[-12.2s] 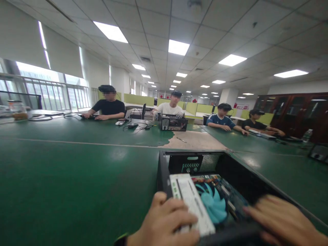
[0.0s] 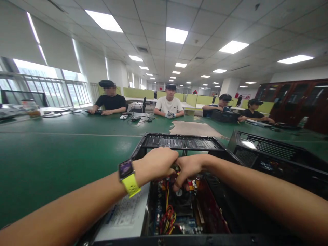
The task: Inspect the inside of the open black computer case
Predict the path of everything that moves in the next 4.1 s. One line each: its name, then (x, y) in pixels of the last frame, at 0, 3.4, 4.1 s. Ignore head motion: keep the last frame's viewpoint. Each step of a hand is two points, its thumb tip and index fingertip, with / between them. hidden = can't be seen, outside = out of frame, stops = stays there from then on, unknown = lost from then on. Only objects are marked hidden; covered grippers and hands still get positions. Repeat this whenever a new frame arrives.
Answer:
open black computer case with dark fan and yellow-labelled power supply: (279, 161) (266, 160) (189, 201)
left hand: (171, 171)/(173, 163) (113, 172)/(120, 166) (192, 160)/(189, 156)
right hand: (175, 190)/(171, 182) (258, 149)/(260, 158) (193, 191)/(187, 193)

